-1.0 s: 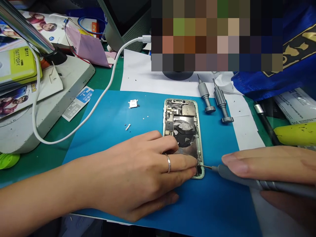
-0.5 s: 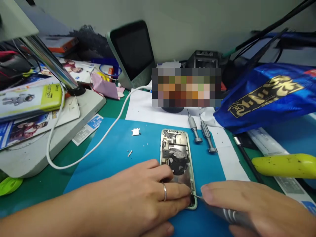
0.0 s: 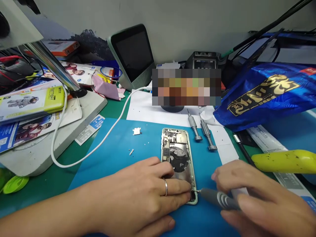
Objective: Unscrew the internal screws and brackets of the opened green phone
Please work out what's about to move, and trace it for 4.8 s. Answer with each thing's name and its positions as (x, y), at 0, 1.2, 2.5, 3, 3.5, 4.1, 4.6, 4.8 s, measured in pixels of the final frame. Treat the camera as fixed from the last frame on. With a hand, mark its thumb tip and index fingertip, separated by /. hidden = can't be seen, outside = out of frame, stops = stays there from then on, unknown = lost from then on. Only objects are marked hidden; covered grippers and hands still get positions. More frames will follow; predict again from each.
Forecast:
grey precision screwdriver: (225, 201) (218, 194) hidden hidden (170, 159) (161, 139) (192, 155) (185, 162)
left hand: (180, 227)/(191, 199) (173, 221)/(188, 199) (162, 180)/(161, 185) (118, 151)/(124, 151) (107, 204)/(108, 219) (107, 211)/(96, 234) (142, 202)/(148, 186) (156, 209)/(157, 198)
right hand: (231, 201)/(249, 198) (228, 209)/(237, 179) unknown

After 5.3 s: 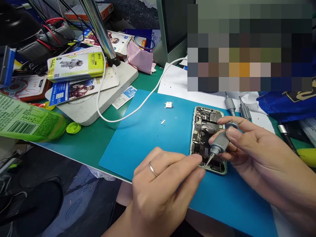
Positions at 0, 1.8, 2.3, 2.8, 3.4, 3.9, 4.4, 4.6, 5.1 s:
grey precision screwdriver: (223, 140) hidden hidden (274, 150) (270, 151) (274, 150) (267, 146) (269, 145) (270, 159)
left hand: (196, 160)/(201, 158) (193, 163)/(199, 166) (194, 166)/(200, 165) (185, 161)/(200, 168) (186, 163)/(200, 166) (185, 162)/(200, 168) (184, 164)/(199, 164) (184, 163)/(197, 163) (199, 180)/(210, 162)

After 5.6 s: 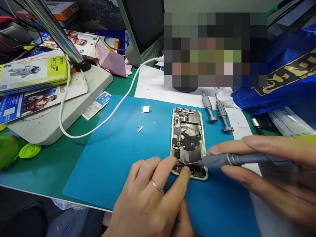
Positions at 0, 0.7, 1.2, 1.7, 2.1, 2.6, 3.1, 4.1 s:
grey precision screwdriver: (235, 159) (226, 160) (241, 161) (264, 151) (257, 150) (256, 146) (253, 145) (250, 145)
left hand: (181, 190)/(190, 168) (177, 191)/(189, 168) (176, 183)/(189, 171) (185, 176)/(201, 167) (185, 177)/(199, 164) (186, 178)/(197, 164) (186, 176)/(200, 165) (187, 178)/(198, 166)
right hand: (224, 168)/(222, 143) (216, 164)/(213, 144) (229, 169)/(229, 147) (247, 151)/(271, 121) (243, 145)/(264, 116) (243, 141)/(261, 113) (244, 143)/(260, 116) (240, 140)/(257, 114)

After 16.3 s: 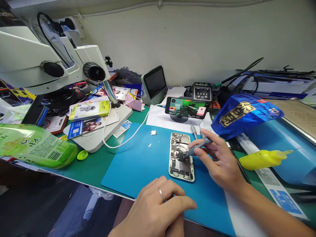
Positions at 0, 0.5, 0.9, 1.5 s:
grey precision screwdriver: (197, 147) (175, 135) (165, 132) (203, 130)
left hand: (174, 206)/(186, 205) (168, 197)/(166, 201) (169, 196)/(164, 202) (187, 136)/(188, 125)
right hand: (198, 149)/(199, 130) (174, 140)/(176, 127) (164, 135)/(165, 124) (207, 122)/(202, 122)

